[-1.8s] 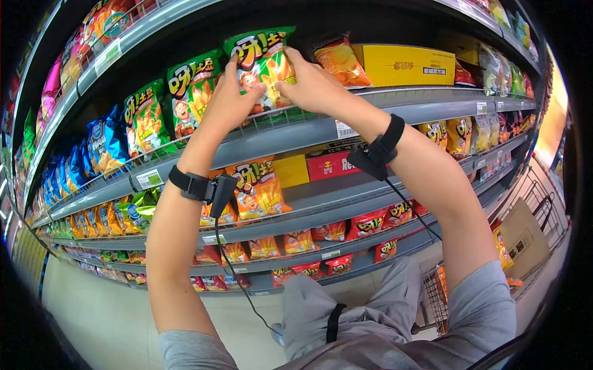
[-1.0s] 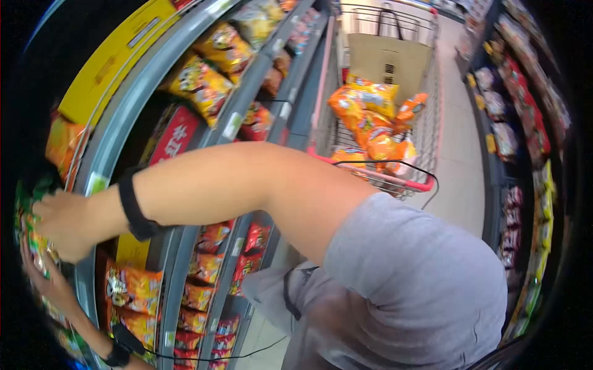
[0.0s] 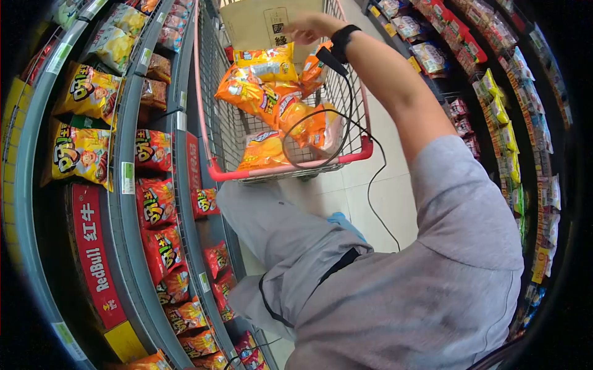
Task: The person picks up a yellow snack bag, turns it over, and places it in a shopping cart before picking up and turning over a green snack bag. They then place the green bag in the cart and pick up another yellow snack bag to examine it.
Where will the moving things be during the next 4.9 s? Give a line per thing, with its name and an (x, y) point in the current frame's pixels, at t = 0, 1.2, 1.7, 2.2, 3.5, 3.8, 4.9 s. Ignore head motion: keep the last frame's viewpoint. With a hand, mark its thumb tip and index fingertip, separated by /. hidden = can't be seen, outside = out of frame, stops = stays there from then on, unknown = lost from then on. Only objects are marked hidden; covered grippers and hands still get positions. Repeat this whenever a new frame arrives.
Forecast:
yellow snack bag: (266, 63) (255, 57) (79, 132) (129, 355) (163, 299) (171, 294) (180, 276)
left hand: (192, 356)/(137, 358) (180, 364)/(157, 366) outside (182, 347)/(123, 358) (161, 310)/(147, 305) (166, 323)/(151, 311) (166, 315)/(153, 291)
right hand: (281, 31)/(287, 35) (271, 54)/(276, 58) (187, 21)/(196, 25) (109, 344)/(114, 343) (150, 302)/(146, 290) (167, 312)/(149, 286) (381, 140)/(380, 133)

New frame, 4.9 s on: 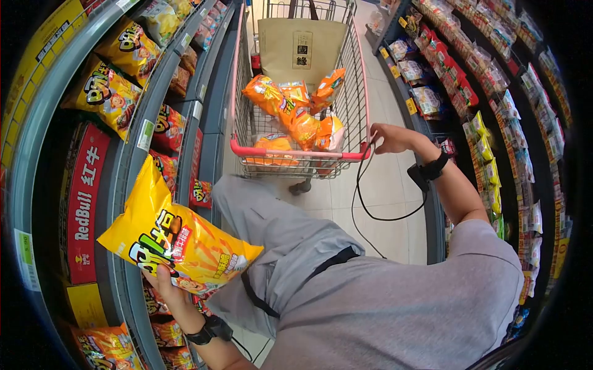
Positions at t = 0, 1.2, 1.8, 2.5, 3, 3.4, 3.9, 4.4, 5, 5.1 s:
yellow snack bag: (176, 236) (152, 235) (143, 277) (142, 240) (137, 233) (137, 233) (115, 251) (92, 219) (74, 158) (76, 156)
left hand: (155, 265)/(145, 242) (154, 275)/(117, 280) (161, 296)/(137, 286) (140, 266)/(133, 252) (162, 281)/(136, 266) (165, 279)/(138, 265) (153, 277)/(115, 272) (101, 239)/(84, 234) (90, 164)/(70, 168) (90, 160)/(72, 163)
right hand: (378, 146)/(377, 142) (154, 237)/(139, 217) (151, 253)/(123, 223) (142, 229)/(138, 228) (139, 222)/(136, 222) (140, 222)/(137, 221) (159, 259)/(117, 228) (126, 214)/(91, 180) (97, 168)/(85, 134) (101, 169)/(90, 137)

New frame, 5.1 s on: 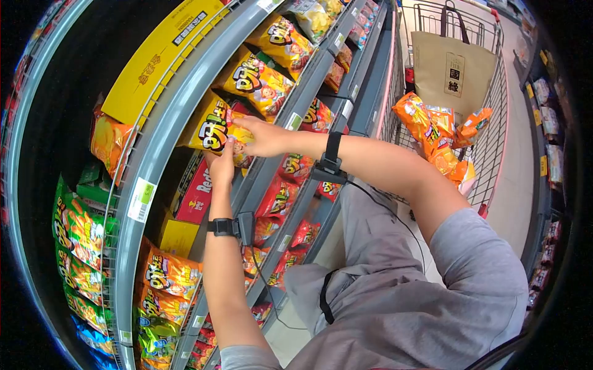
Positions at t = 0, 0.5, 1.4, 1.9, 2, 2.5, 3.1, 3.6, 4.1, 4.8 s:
yellow snack bag: (218, 129) (227, 117) (233, 128) stops
orange snack bag: (415, 118) (415, 118) (415, 118) (413, 119) (416, 119) (360, 58) (258, 273) (266, 250) (259, 247) (258, 238)
left hand: (232, 138)/(213, 134) (238, 127)/(218, 126) (373, 181)/(376, 161) (383, 197)/(385, 176) (383, 198)/(385, 177) (343, 219)/(337, 200) (251, 283)/(237, 270) (262, 257)/(245, 247) (251, 255)/(240, 246) (259, 250)/(247, 241)
right hand: (241, 150)/(235, 119) (248, 139)/(245, 108) (410, 107)/(422, 89) (418, 116)/(420, 111) (424, 113)/(426, 112) (397, 63)/(395, 65) (264, 265)/(241, 258) (278, 255)/(262, 233) (275, 252)/(265, 236) (271, 238)/(264, 225)

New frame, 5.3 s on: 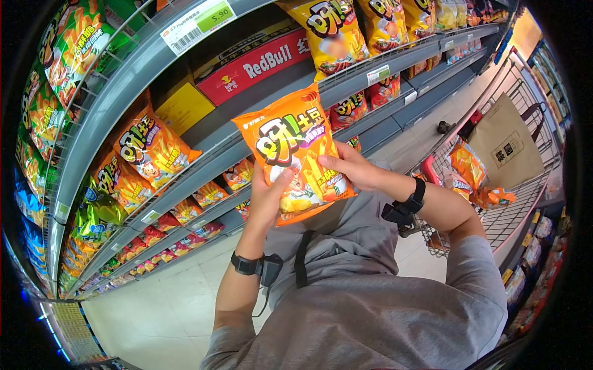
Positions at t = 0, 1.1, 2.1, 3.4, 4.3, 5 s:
orange snack bag: (295, 155) (283, 155) (304, 171) (309, 148) stops
left hand: (290, 169)/(278, 151) (281, 175)/(273, 156) (303, 188)/(283, 166) (299, 167)/(290, 148) stops
right hand: (319, 158)/(308, 146) (326, 156)/(318, 125) (337, 143)/(331, 144) (327, 138)/(316, 134) stops

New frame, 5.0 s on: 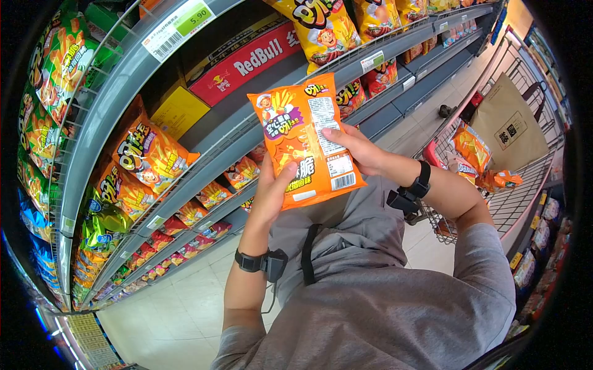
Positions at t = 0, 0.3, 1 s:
orange snack bag: (305, 141) (301, 134) (216, 156)
left hand: (295, 163)/(286, 143) (290, 163)/(276, 137) (210, 165)/(204, 148)
right hand: (324, 130)/(312, 127) (331, 130)/(316, 120) (255, 165)/(235, 128)

